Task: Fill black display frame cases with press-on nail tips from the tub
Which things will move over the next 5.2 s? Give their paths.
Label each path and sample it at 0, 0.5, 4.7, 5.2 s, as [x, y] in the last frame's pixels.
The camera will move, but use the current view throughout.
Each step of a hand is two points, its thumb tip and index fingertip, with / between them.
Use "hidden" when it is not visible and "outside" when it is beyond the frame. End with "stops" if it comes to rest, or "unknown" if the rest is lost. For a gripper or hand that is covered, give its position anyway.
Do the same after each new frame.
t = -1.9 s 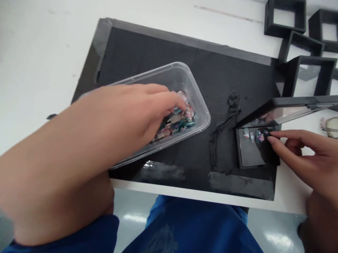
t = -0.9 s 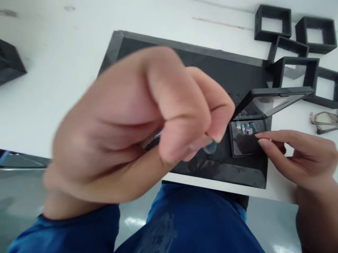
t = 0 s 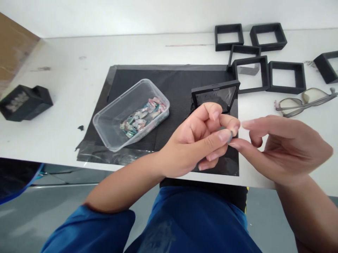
dark teal press-on nail tip: [230, 138] [228, 142] [223, 121] [223, 121]
teal press-on nail tip: hidden hidden [152, 115] [117, 111]
left hand: [237, 132]/[214, 126] [233, 139]/[212, 131] [142, 115]/[143, 121] [121, 117]/[105, 122]
right hand: [230, 137]/[230, 136] [227, 140]/[218, 140] unknown

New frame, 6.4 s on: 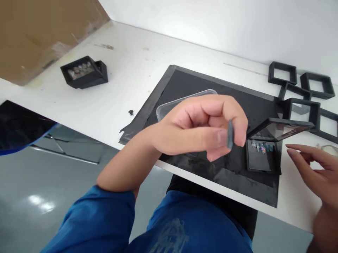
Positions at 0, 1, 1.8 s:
teal press-on nail tip: [230, 134] outside [279, 162]
left hand: [247, 139]/[225, 154] [313, 189]/[290, 200] [280, 239]/[262, 240]
right hand: [290, 153]/[290, 149] [276, 194]/[284, 181] [260, 165]/[254, 154]

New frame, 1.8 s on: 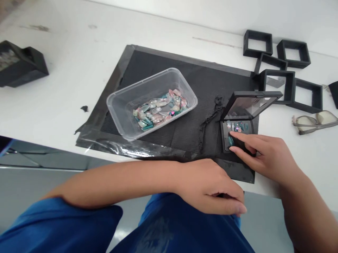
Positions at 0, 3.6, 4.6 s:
slim teal press-on nail tip: hidden [157, 111] [275, 162]
left hand: [249, 217]/[235, 219] [148, 116]/[160, 107] [279, 169]/[256, 151]

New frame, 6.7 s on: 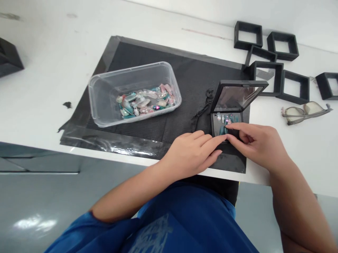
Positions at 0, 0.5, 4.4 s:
left hand: [221, 150]/[224, 138] [220, 149]/[222, 135] [160, 80]/[146, 84]

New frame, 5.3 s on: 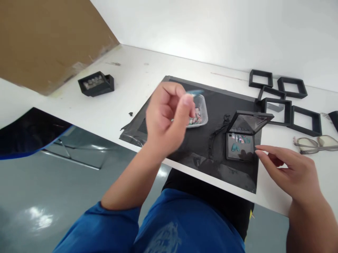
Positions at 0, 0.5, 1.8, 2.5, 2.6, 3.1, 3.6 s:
glittery teal press-on nail tip: [194, 93] [271, 165] [265, 154] [260, 148] [251, 151] [245, 148] [242, 146]
left hand: [196, 95]/[188, 106] [262, 170]/[247, 170] [270, 171]/[251, 167] [238, 165]/[236, 164] [230, 161]/[232, 159] [230, 157]/[235, 148] [231, 159]/[232, 149]
right hand: [259, 153]/[257, 151] [259, 166]/[256, 157] [247, 161]/[266, 145] [253, 158]/[251, 146] [244, 159]/[242, 149] [244, 158]/[242, 144] [246, 154]/[244, 149]

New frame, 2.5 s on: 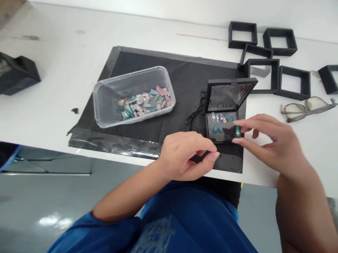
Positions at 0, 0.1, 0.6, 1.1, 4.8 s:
glittery teal press-on nail tip: [238, 131] [228, 135] [221, 133] [217, 130] [158, 108]
left hand: [217, 153]/[214, 152] [209, 149]/[210, 146] [211, 143]/[216, 131] [212, 144]/[214, 132] [128, 73]/[146, 71]
right hand: [236, 139]/[233, 125] [228, 141]/[225, 130] [227, 140]/[225, 124] [230, 135]/[227, 130] unknown

